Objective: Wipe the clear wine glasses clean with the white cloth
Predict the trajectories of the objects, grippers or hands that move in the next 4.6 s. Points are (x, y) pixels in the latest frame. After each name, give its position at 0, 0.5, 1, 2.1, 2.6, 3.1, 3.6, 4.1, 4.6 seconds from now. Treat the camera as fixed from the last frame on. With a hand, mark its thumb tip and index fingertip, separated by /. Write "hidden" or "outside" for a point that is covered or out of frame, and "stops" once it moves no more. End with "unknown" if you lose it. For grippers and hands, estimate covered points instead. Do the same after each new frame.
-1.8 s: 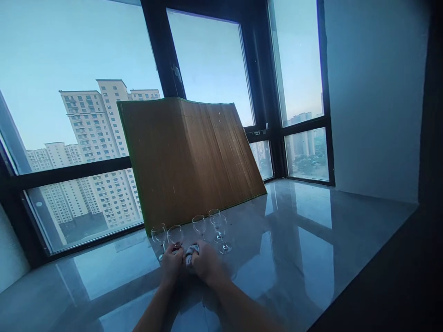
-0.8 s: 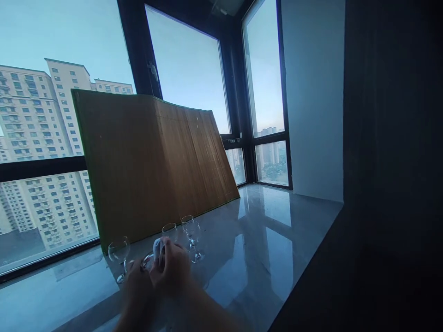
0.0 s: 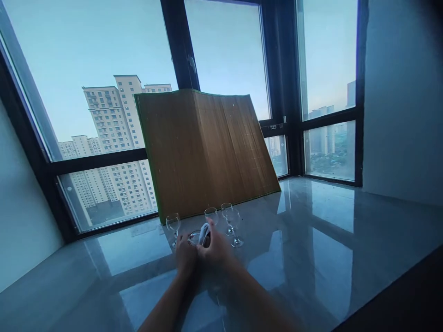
left hand: (191, 244)/(193, 236) (191, 242)/(195, 235) (202, 243)/(203, 237) (206, 242)/(202, 226) (201, 241)/(196, 223) (202, 236)/(195, 223) stops

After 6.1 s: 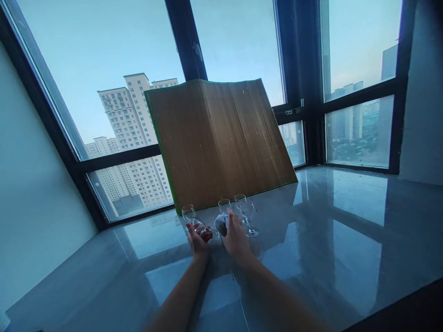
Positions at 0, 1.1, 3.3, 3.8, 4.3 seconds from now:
white cloth: (221, 224) (220, 227) (217, 218) (214, 220) (210, 227)
clear wine glass: (199, 228) (203, 227) hidden hidden (229, 217)
right hand: (229, 234)/(226, 209) (224, 236)/(219, 212) (220, 223)/(221, 206) (218, 226)/(217, 209) (214, 230)/(209, 217)

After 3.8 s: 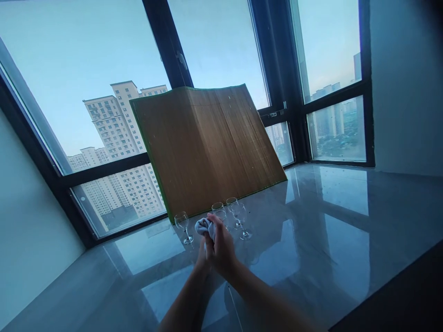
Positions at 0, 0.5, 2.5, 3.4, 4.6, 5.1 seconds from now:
white cloth: (205, 228) (202, 235) (204, 232) (212, 226) (203, 239) (202, 239)
clear wine glass: (182, 226) (182, 226) hidden (196, 231) stops
right hand: (210, 233)/(208, 216) (207, 238)/(201, 225) (208, 237)/(202, 224) (214, 229)/(216, 211) (200, 250)/(203, 218) (203, 250)/(201, 220)

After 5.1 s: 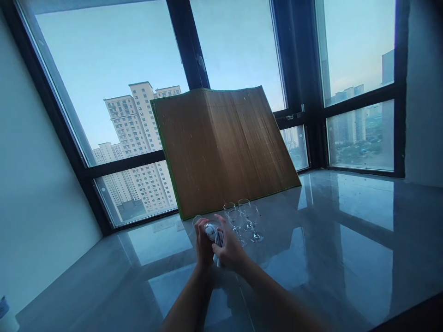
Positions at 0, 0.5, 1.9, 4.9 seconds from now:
left hand: (212, 230)/(208, 222) (211, 231)/(210, 224) (204, 225)/(205, 228) unknown

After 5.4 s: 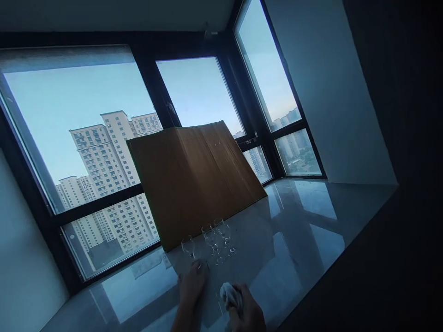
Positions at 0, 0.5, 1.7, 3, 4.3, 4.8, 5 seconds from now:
white cloth: (230, 296) (233, 298) (233, 298) (229, 304) stops
clear wine glass: (213, 243) (213, 243) hidden (161, 286) stops
clear wine glass: (190, 252) hidden (150, 287) stops
clear wine glass: (208, 236) (208, 236) (208, 236) (156, 272) stops

